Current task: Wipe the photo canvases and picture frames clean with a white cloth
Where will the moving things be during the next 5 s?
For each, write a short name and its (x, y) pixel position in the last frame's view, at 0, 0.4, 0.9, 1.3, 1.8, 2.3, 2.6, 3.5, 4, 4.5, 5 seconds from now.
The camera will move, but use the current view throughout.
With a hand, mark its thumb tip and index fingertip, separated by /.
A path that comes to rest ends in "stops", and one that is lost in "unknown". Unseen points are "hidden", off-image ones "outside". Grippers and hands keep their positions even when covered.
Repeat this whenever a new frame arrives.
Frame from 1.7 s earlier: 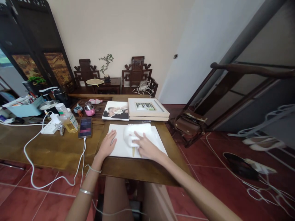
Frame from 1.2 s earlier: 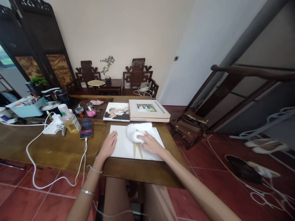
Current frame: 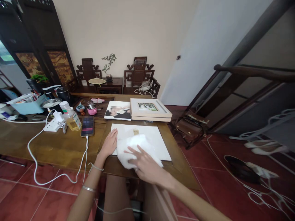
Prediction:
white cloth: (136, 151) (127, 132) (135, 138) (123, 124) (158, 140) (152, 128) (156, 138) (157, 140) (149, 129) (145, 154) (139, 140)
right hand: (137, 168)/(126, 163) (124, 146)/(118, 140) (135, 149)/(127, 143) (121, 129)/(115, 127) (162, 152)/(152, 148) (154, 136)/(149, 133) (160, 150)/(151, 147) (161, 151)/(152, 147) (147, 137)/(140, 134) (151, 172)/(139, 168) (138, 156)/(129, 149)

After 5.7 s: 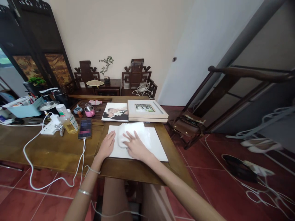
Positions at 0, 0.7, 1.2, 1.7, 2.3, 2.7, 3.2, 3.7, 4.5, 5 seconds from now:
white cloth: (132, 134) (129, 133) (132, 139) (124, 152) (118, 126) (149, 130) (154, 147) (150, 136) (149, 133) (151, 137)
left hand: (114, 139)/(117, 133) (114, 139)/(117, 133) (114, 140)/(117, 133) (109, 133)/(114, 131) (115, 139)/(118, 134) stops
right hand: (129, 149)/(122, 144) (126, 147)/(120, 141) (132, 152)/(124, 148) (126, 167)/(117, 166) (117, 129)/(112, 131) (147, 132)/(141, 128) (160, 159)/(151, 157) (151, 149)/(145, 148) (147, 142)/(143, 141) (151, 147)/(148, 144)

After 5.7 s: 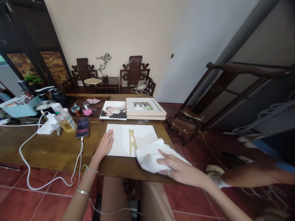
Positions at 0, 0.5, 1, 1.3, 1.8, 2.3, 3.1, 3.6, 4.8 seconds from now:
white cloth: (156, 155) (136, 131) (137, 138) (135, 131) (133, 137) (125, 151) (126, 125) (156, 153) (148, 128)
right hand: (160, 170)/(154, 166) (134, 141)/(129, 138) (138, 148)/(133, 147) (134, 143)/(128, 140) (132, 149)/(125, 144) (125, 168)/(116, 166) (122, 127)/(121, 125) (160, 165)/(152, 163) (153, 139)/(141, 136)

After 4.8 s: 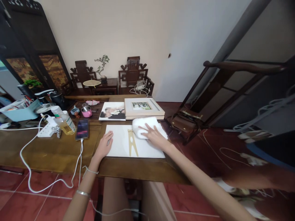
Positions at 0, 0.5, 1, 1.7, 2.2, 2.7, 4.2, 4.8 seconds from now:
white cloth: (147, 128) (156, 154) (145, 125) (147, 132) (153, 150) (133, 128) (130, 129) (132, 147)
right hand: (152, 138)/(140, 136) (169, 171)/(150, 168) (149, 134)/(139, 130) (153, 144)/(141, 140) (166, 165)/(150, 162) (135, 139)/(125, 134) (132, 142)/(123, 137) (136, 163)/(125, 160)

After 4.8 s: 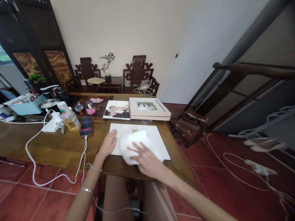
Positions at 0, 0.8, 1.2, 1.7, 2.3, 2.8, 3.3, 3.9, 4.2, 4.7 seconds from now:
white cloth: (137, 147) (137, 144) (123, 124) (156, 130) (150, 127) (162, 156) (154, 127) (152, 134) (140, 132) (139, 134)
right hand: (141, 163)/(128, 159) (142, 158)/(131, 154) (120, 130)/(115, 127) (159, 141)/(149, 138) (156, 137)/(146, 134) (176, 173)/(160, 170) (156, 137)/(148, 134) (154, 143)/(143, 138) (139, 146)/(131, 140) (144, 146)/(133, 142)

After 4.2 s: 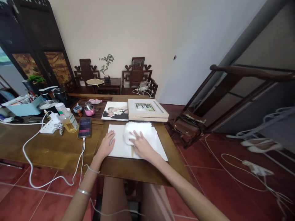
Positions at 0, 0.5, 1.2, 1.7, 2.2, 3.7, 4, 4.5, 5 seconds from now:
white cloth: (138, 134) (137, 135) (135, 145) (130, 146) (133, 129) (147, 127) (158, 148) (148, 127) (158, 156)
right hand: (137, 147)/(129, 141) (142, 147)/(131, 144) (140, 161)/(128, 157) (127, 158)/(119, 153) (129, 140)/(123, 135) (148, 134)/(141, 132) (166, 164)/(153, 161) (149, 138)/(141, 135) (171, 174)/(156, 171)

